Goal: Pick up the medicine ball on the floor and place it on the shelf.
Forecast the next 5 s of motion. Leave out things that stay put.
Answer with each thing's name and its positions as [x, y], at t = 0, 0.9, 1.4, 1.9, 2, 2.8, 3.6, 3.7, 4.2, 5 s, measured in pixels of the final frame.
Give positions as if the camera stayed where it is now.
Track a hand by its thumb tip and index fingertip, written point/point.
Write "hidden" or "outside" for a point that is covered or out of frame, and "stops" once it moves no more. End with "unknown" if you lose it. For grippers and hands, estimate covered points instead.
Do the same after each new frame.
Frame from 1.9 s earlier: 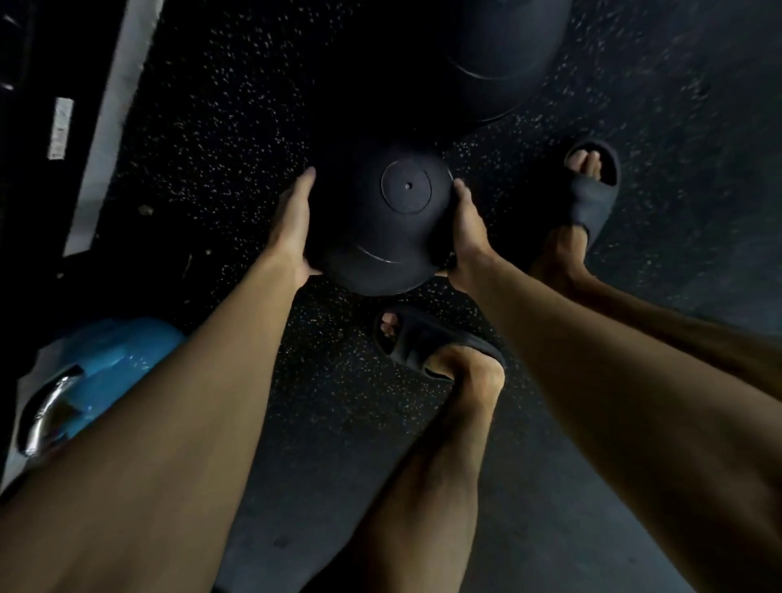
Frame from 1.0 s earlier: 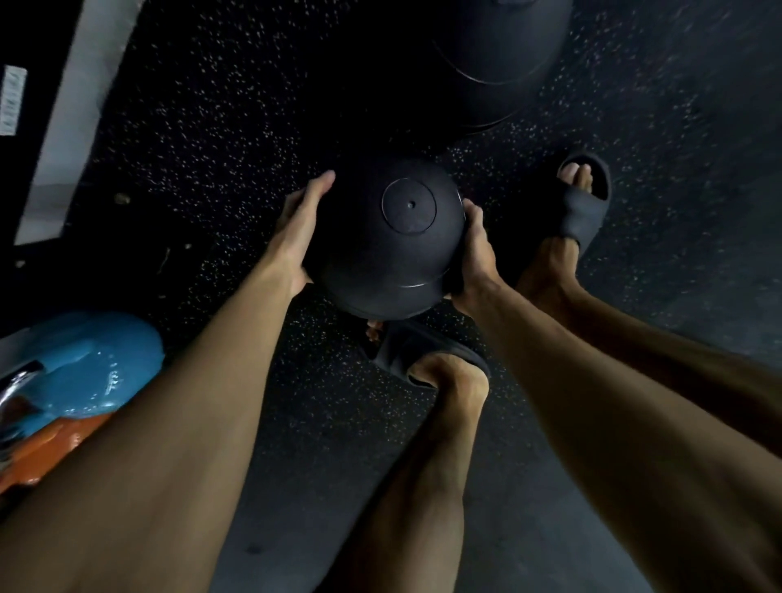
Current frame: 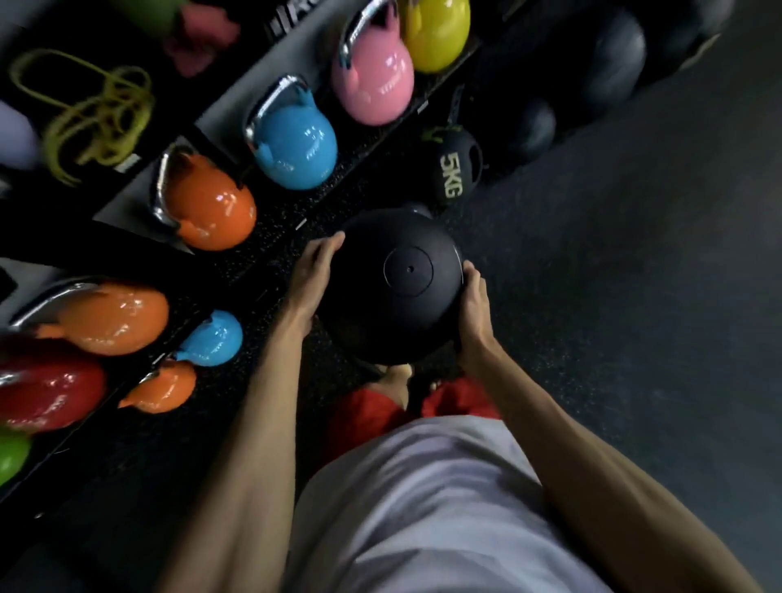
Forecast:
plain black rubber slam ball: [391, 286] outside hidden hidden hidden hidden hidden hidden hidden hidden

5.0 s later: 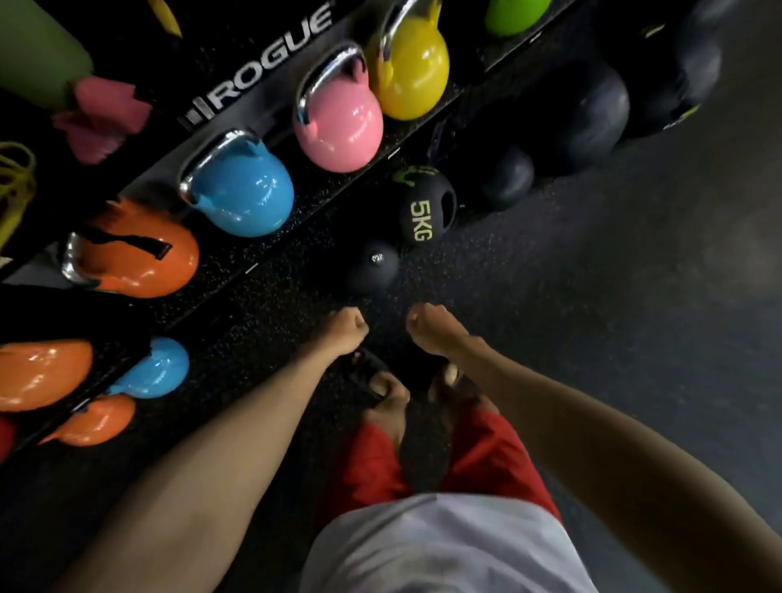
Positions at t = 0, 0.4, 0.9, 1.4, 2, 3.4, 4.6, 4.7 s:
black 3 kg slam ball: [367, 265] [367, 265] [369, 265] [385, 273] [421, 274] hidden hidden hidden
left hand: [362, 324]/[363, 329] [365, 273]/[353, 272] [347, 241]/[341, 255] [355, 253]/[355, 261] [357, 217]/[357, 222] unknown
right hand: [415, 317]/[415, 324] [401, 277]/[404, 287] [394, 241]/[386, 254] [415, 249]/[407, 256] [497, 217]/[477, 227] unknown

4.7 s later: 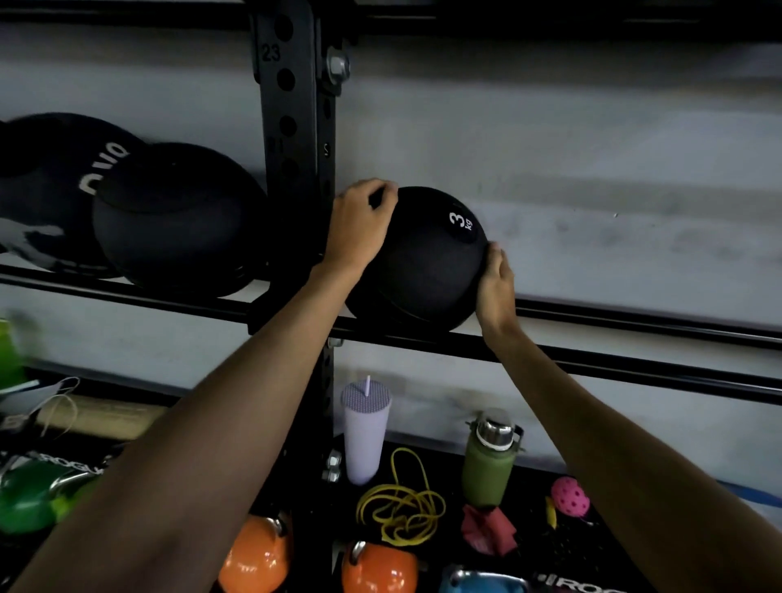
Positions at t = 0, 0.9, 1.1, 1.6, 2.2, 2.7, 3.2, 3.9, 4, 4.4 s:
left hand: [390, 184]/[396, 189] outside outside outside outside outside outside outside outside outside
right hand: [492, 245]/[468, 247] outside outside outside outside outside outside outside outside outside

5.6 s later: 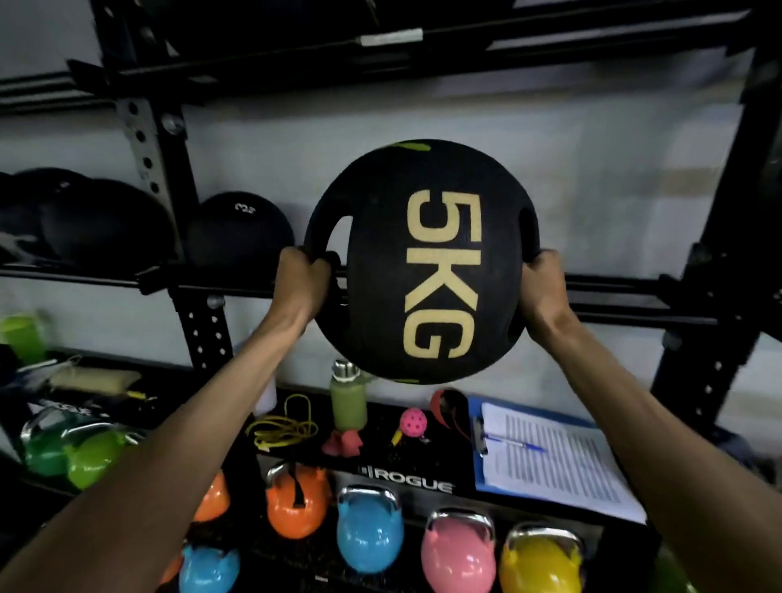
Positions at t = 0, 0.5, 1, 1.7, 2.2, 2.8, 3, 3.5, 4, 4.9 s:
black 5 kg medicine ball with handles: [422, 260] [335, 208] [320, 216] [316, 215] [339, 221] stops
left hand: [318, 269]/[322, 275] [260, 215]/[265, 219] [256, 221]/[260, 228] [267, 212]/[264, 217] [301, 196]/[288, 202] [387, 291]/[392, 278] [461, 395]/[465, 389] outside outside outside

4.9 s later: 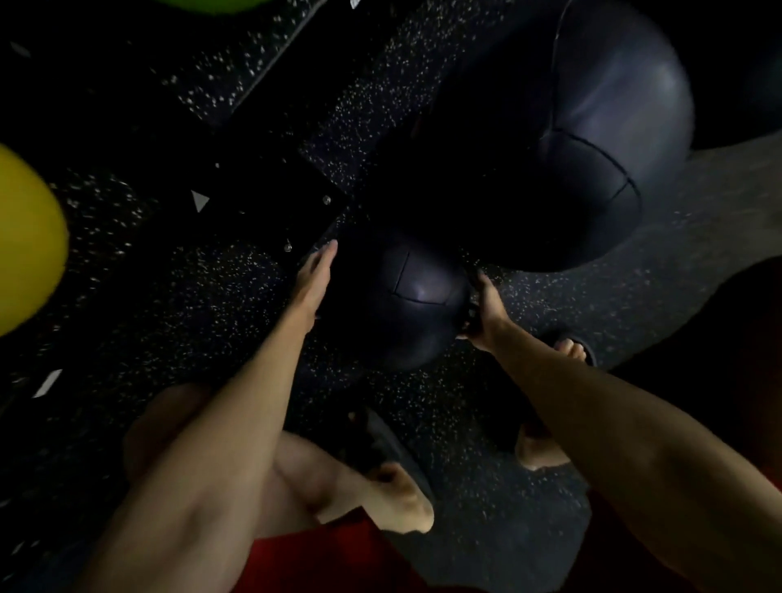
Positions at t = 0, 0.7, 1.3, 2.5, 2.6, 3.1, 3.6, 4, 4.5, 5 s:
small black leather medicine ball: [397, 297] [428, 417] hidden hidden hidden hidden hidden hidden hidden hidden
left hand: [340, 238]/[336, 248] [271, 323]/[309, 327] unknown
right hand: [472, 269]/[446, 285] [610, 358]/[559, 377] unknown

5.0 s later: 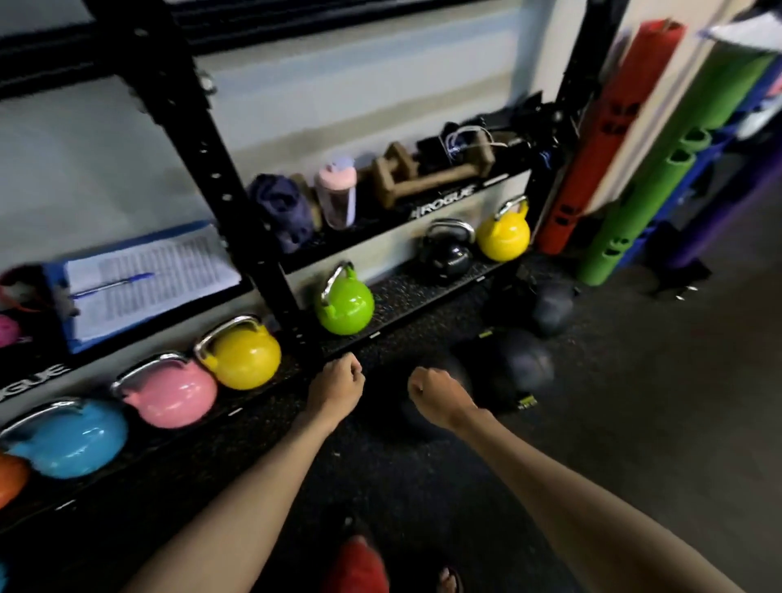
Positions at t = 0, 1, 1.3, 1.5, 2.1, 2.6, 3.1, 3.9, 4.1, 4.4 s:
large black stitched wall ball: [436, 389] [436, 389] [436, 389] [436, 389] [435, 382] [466, 360] [518, 288] [618, 18] outside outside
left hand: [360, 375]/[362, 376] [422, 382]/[419, 384] [410, 368]/[400, 371] [405, 355]/[398, 360] [411, 350]/[407, 356] [418, 324]/[415, 333] [437, 270]/[438, 282] outside/[493, 18] outside outside
right hand: [420, 388]/[420, 397] [482, 398]/[482, 409] [481, 401]/[478, 412] [475, 394]/[468, 407] [477, 395]/[463, 401] [521, 364]/[506, 371] [567, 263]/[555, 275] outside outside outside

